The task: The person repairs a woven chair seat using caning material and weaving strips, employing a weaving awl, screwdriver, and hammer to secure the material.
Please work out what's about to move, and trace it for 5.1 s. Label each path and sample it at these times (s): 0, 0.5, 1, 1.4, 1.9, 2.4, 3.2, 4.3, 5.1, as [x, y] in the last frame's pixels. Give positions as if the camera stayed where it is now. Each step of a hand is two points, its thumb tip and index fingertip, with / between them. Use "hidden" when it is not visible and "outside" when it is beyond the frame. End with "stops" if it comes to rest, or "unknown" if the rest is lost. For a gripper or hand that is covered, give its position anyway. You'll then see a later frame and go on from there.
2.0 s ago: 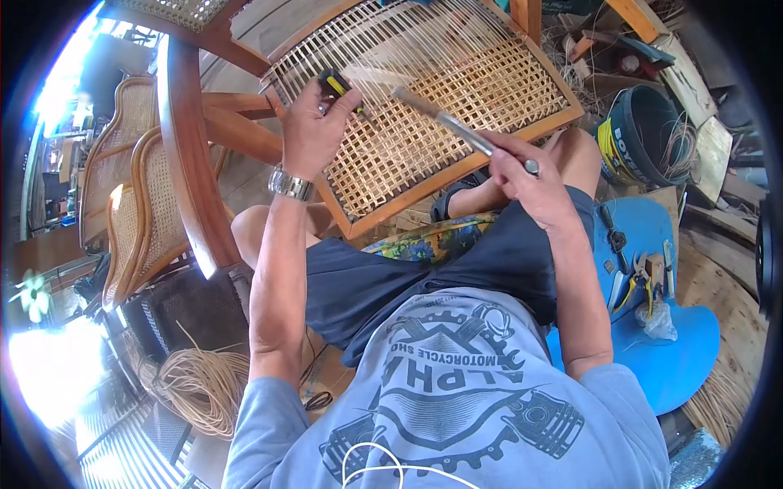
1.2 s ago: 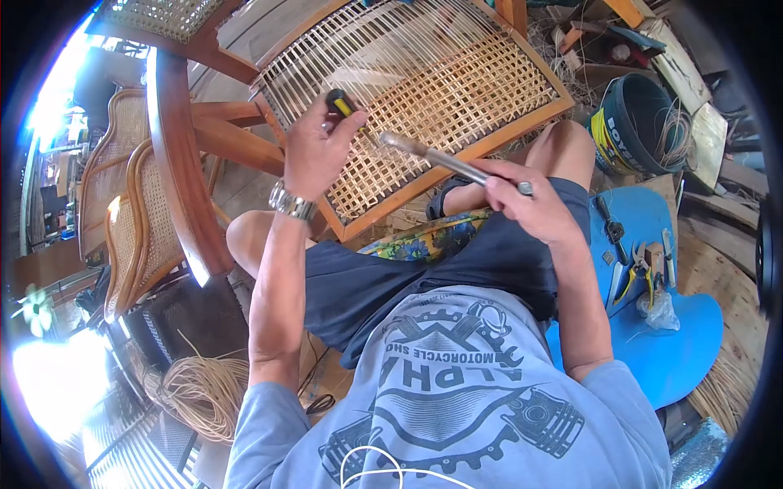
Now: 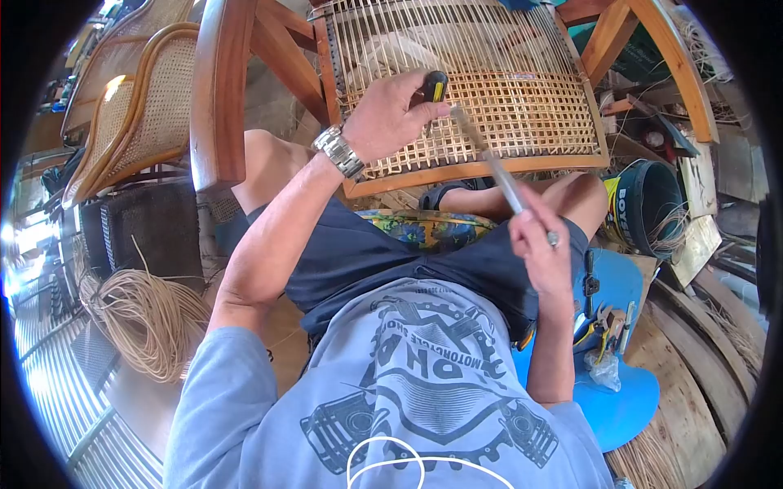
black and yellow screwdriver: [434, 95] [421, 78] [414, 60] [421, 71] [423, 89] [428, 103] [434, 110] [419, 87] [394, 113]
metal rod hammer with wrapped end: [502, 175] [496, 169] [508, 142] [479, 156] [503, 168] [531, 182] [511, 185] [503, 174] [449, 226]
left hand: [445, 111]/[435, 94] [435, 94]/[426, 82] [433, 70]/[420, 56] [433, 82]/[423, 69] [435, 100]/[427, 87] [443, 118]/[433, 100] [441, 126]/[437, 111] [434, 102]/[420, 88] [409, 129]/[404, 117]
right hand: [525, 213]/[518, 187] [514, 211]/[505, 186] [527, 182]/[518, 160] [502, 192]/[495, 169] [522, 209]/[515, 183] [551, 226]/[543, 202] [532, 226]/[523, 204] [521, 217]/[515, 190] [473, 268]/[468, 242]

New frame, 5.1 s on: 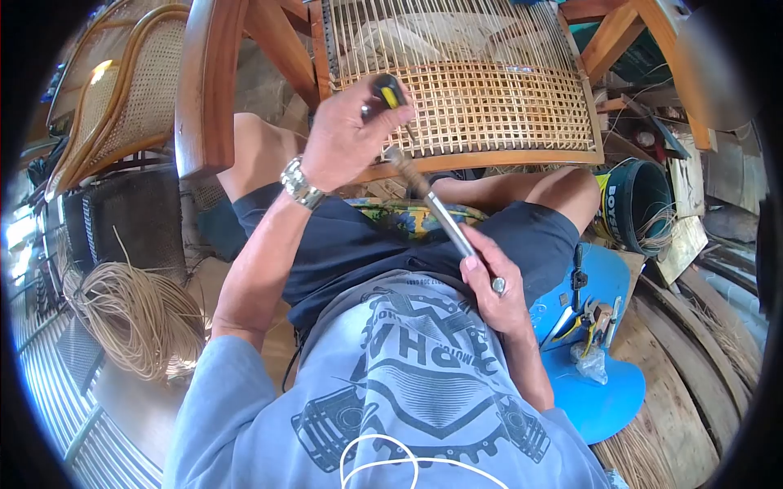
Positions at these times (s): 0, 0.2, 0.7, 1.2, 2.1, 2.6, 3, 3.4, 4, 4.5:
black and yellow screwdriver: [393, 99] [364, 75] [413, 65] [406, 60] [376, 53] [423, 51] [419, 44] [393, 33] [418, 39] [397, 30]
metal rod hammer with wrapped end: [444, 218] [454, 215] [501, 171] [505, 162] [462, 184] [484, 143] [471, 134] [435, 154] [473, 124] [430, 133]
left hand: [408, 117]/[403, 104] [379, 85]/[375, 72] [429, 77]/[421, 64] [417, 74]/[412, 62] [398, 56]/[391, 51] [436, 66]/[428, 52] [428, 58]/[418, 48] [411, 44]/[398, 31] [429, 49]/[420, 39] [417, 41]/[403, 31]
right hand: [468, 261]/[463, 234] [476, 262]/[473, 231] [513, 213]/[511, 187] [521, 205]/[514, 178] [482, 229]/[475, 202] [496, 187]/[489, 162] [493, 174]/[486, 149] [462, 194]/[452, 171] [497, 161]/[489, 140] [446, 164]/[438, 143]

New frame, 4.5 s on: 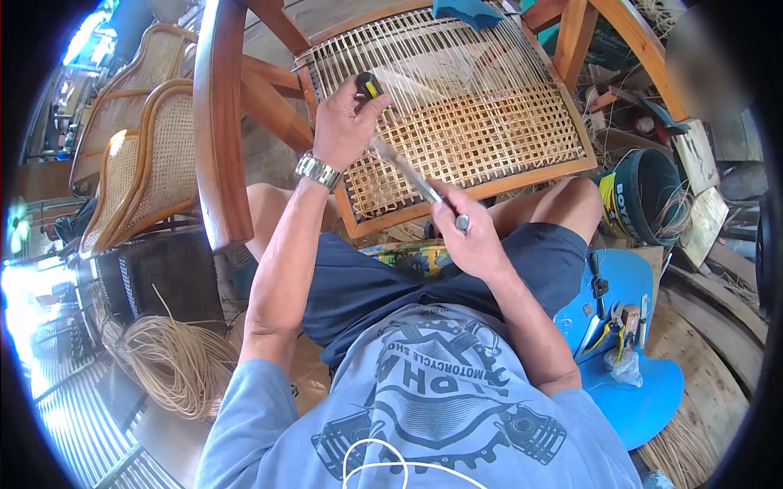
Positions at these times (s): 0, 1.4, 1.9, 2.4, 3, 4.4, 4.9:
black and yellow screwdriver: [371, 92] [350, 94] [364, 100] [363, 88] [383, 82] [400, 69] [390, 78]
metal rod hammer with wrapped end: [417, 181] [408, 179] [398, 198] [434, 155] [451, 151] [476, 138] [488, 151]
left hand: [389, 99]/[376, 91] [363, 96]/[354, 91] [378, 105]/[368, 97] [380, 93]/[368, 86] [399, 89]/[388, 79] [418, 80]/[399, 78] [410, 91]/[397, 86]
right hand: [435, 206]/[427, 188] [429, 212]/[423, 190] [417, 226]/[410, 204] [458, 180]/[454, 163] [471, 181]/[462, 163] [510, 166]/[498, 152] [509, 186]/[497, 168]

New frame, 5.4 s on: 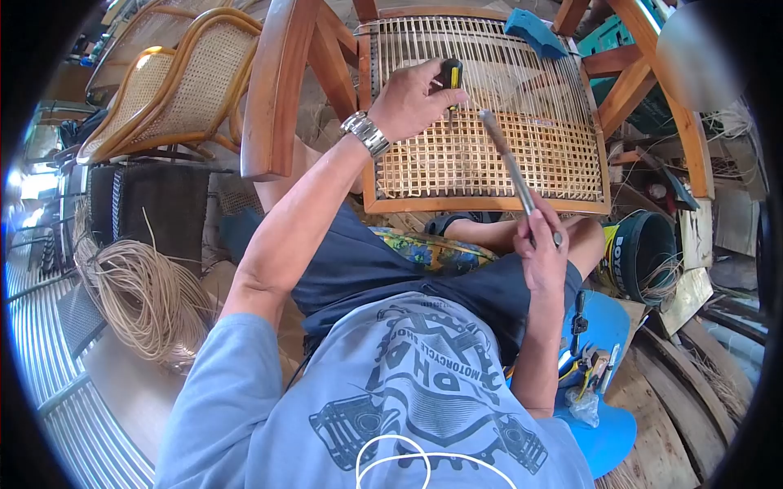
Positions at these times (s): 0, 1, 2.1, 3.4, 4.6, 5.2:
black and yellow screwdriver: [451, 82] [467, 89] [466, 114] [433, 124] [418, 117] [450, 105]
metal rod hammer with wrapped end: [517, 177] [536, 180] [518, 210] [547, 239] [448, 242] [512, 202]
left hand: [469, 99]/[451, 87] [478, 107]/[470, 90] [475, 127]/[470, 117] [445, 129]/[442, 121] [431, 127]/[428, 114] [461, 119]/[457, 107]
right hand: [531, 213]/[523, 193] [545, 215]/[537, 196] [539, 241]/[528, 223] [559, 276]/[551, 257] [471, 277]/[466, 253] [522, 243]/[522, 220]

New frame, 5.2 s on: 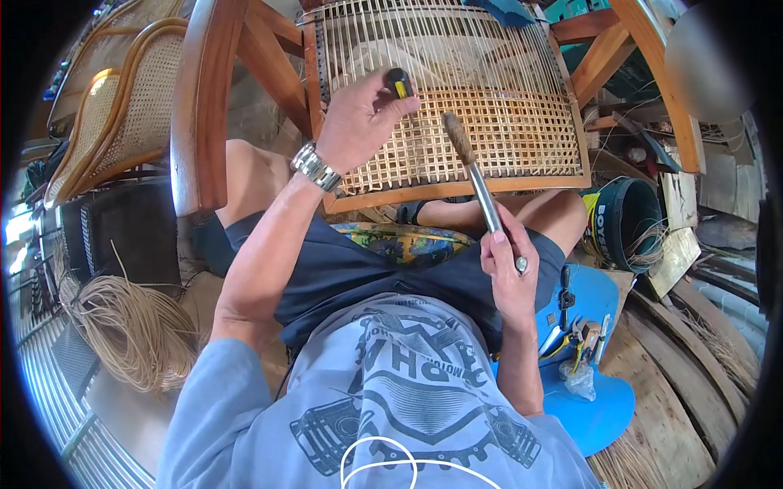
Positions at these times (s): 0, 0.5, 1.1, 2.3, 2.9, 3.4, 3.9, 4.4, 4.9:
black and yellow screwdriver: [401, 89] [397, 72] [405, 75] [379, 58] [416, 42] [428, 46] [434, 58] [437, 67] [438, 72]
metal rod hammer with wrapped end: [481, 188] [498, 165] [493, 162] [435, 178] [510, 131] [527, 122] [522, 136] [504, 152] [490, 171]
left hand: [415, 104]/[409, 90] [411, 85]/[403, 71] [416, 88]/[410, 75] [402, 66]/[394, 56] [434, 53]/[421, 42] [444, 60]/[428, 48] [449, 71]/[437, 57] [449, 80]/[433, 69] [448, 88]/[439, 75]
right hand: [496, 232]/[494, 206] [516, 206]/[508, 184] [507, 202]/[501, 181] [448, 218]/[443, 193] [522, 166]/[513, 148] [541, 153]/[529, 136] [538, 168]/[524, 149] [530, 187]/[515, 169] [516, 200]/[504, 181]

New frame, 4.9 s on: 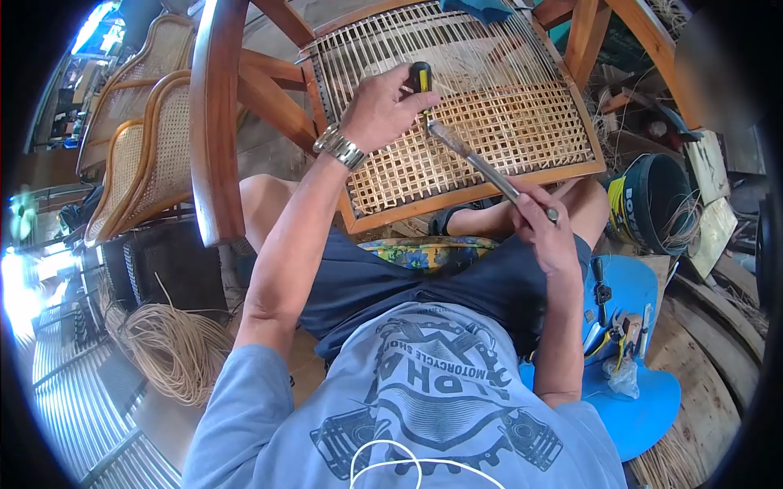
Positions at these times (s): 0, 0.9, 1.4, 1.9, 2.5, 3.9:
black and yellow screwdriver: [422, 86] [425, 99] [420, 92] [421, 102] [390, 127] [414, 146]
metal rod hammer with wrapped end: [492, 171] [519, 158] [502, 158] [490, 179] [526, 217] [495, 235]
left hand: [434, 98]/[425, 88] [438, 111]/[423, 101] [434, 104]/[416, 97] [434, 118]/[421, 108] [404, 138]/[400, 126] [425, 161]/[423, 147]
right hand: [521, 195]/[509, 179] [547, 192]/[535, 172] [536, 188]/[524, 169] [528, 205]/[516, 185] [549, 253]/[539, 231] [526, 272]/[516, 249]

